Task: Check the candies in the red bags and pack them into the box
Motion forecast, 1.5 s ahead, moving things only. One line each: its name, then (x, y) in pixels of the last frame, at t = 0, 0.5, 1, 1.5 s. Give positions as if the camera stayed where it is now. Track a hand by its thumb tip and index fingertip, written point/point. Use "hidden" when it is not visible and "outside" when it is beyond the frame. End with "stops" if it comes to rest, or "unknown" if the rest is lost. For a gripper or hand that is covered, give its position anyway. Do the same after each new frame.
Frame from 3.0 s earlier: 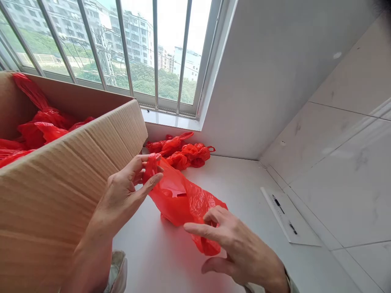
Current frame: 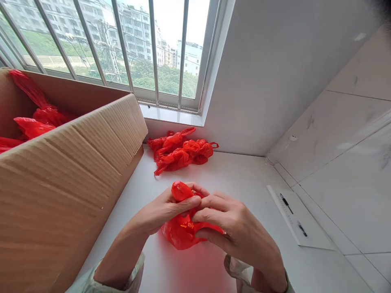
red plastic bag of candies: (185, 225) (197, 223) (196, 224) (192, 216)
left hand: (203, 197)/(206, 201) (188, 196)/(192, 206) (191, 194)/(189, 204) (178, 192)/(164, 208)
right hand: (198, 229)/(195, 231) (205, 184)/(190, 182) (204, 191)/(195, 194) (221, 182)/(220, 189)

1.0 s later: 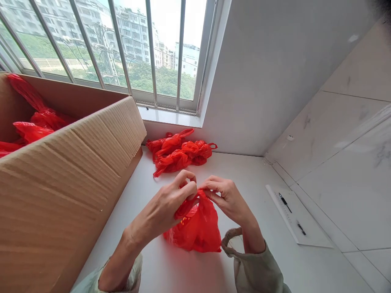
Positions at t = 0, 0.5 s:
red plastic bag of candies: (195, 225) (192, 217)
left hand: (190, 195)/(188, 205) (177, 193)/(163, 210)
right hand: (203, 192)/(194, 195) (220, 182)/(219, 190)

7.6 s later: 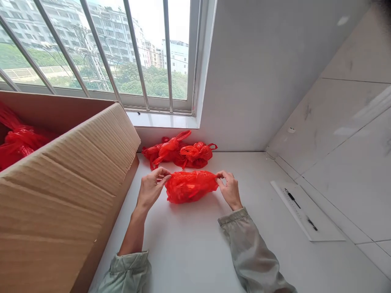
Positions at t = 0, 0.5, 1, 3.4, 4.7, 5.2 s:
red plastic bag of candies: (191, 186) (190, 191) (192, 185) (183, 199) (189, 204) (191, 201)
left hand: (170, 176)/(170, 179) (187, 185)/(190, 176) (170, 172)/(169, 173) (149, 208)/(160, 194) (164, 217)/(173, 206) (166, 220)/(174, 201)
right hand: (217, 180)/(214, 180) (203, 186)/(200, 175) (216, 178)/(216, 179) (217, 213)/(213, 220) (260, 191)/(245, 187) (211, 204)/(207, 192)

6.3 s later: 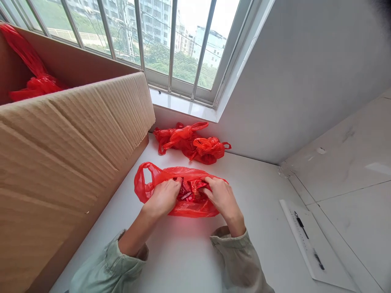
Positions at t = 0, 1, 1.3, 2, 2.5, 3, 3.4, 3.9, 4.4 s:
dark red candy packet with white label: hidden (184, 191) (188, 194) (191, 189) (193, 189) (202, 183) (200, 179) stops
left hand: (171, 191)/(179, 188) (188, 183)/(180, 191) (193, 182)/(184, 188) (198, 179)/(193, 185) (198, 180)/(193, 183) (200, 187)/(198, 182) (198, 185)/(194, 179) (197, 184)/(194, 180) (196, 182)/(196, 180)
right hand: (205, 187)/(201, 186) (208, 181)/(214, 194) (203, 183)/(207, 191) (199, 185)/(198, 193) (199, 185)/(202, 195) (210, 175)/(211, 186) (208, 181)/(209, 177) stops

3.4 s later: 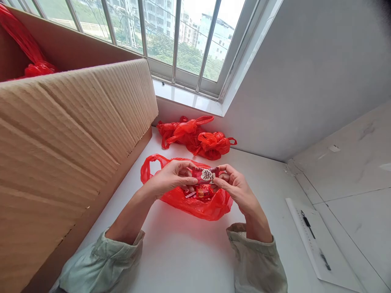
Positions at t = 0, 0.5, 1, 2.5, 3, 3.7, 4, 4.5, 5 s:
dark red candy packet with white label: (205, 175) (205, 175) (205, 175) (207, 179) (208, 180) (216, 176) stops
right hand: (214, 177)/(214, 173) (214, 178)/(213, 174) (215, 179)/(213, 173) (221, 181)/(216, 174) (221, 181)/(216, 174) (226, 178)/(221, 172) (228, 178)/(223, 172) stops

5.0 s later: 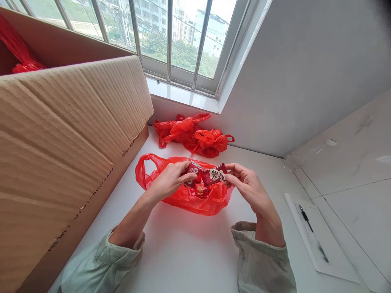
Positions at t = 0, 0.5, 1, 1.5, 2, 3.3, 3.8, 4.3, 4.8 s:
dark red candy packet with white label: (214, 175) (215, 175) (215, 175) (213, 177) (206, 179) (198, 178) hidden hidden hidden
left hand: (198, 172)/(188, 179) (196, 169)/(186, 176) (175, 182)/(182, 184) (197, 187)/(194, 177) (209, 184)/(201, 189) (198, 175)/(196, 181) (189, 184)/(191, 190) (197, 188)/(195, 190) (192, 172)/(192, 175)
right hand: (225, 175)/(219, 170) (225, 175)/(219, 170) (226, 175)/(220, 171) (223, 176)/(217, 173) (214, 180)/(207, 178) (208, 176)/(203, 177) (208, 209)/(207, 203) (212, 208)/(214, 202) (210, 208)/(211, 198)

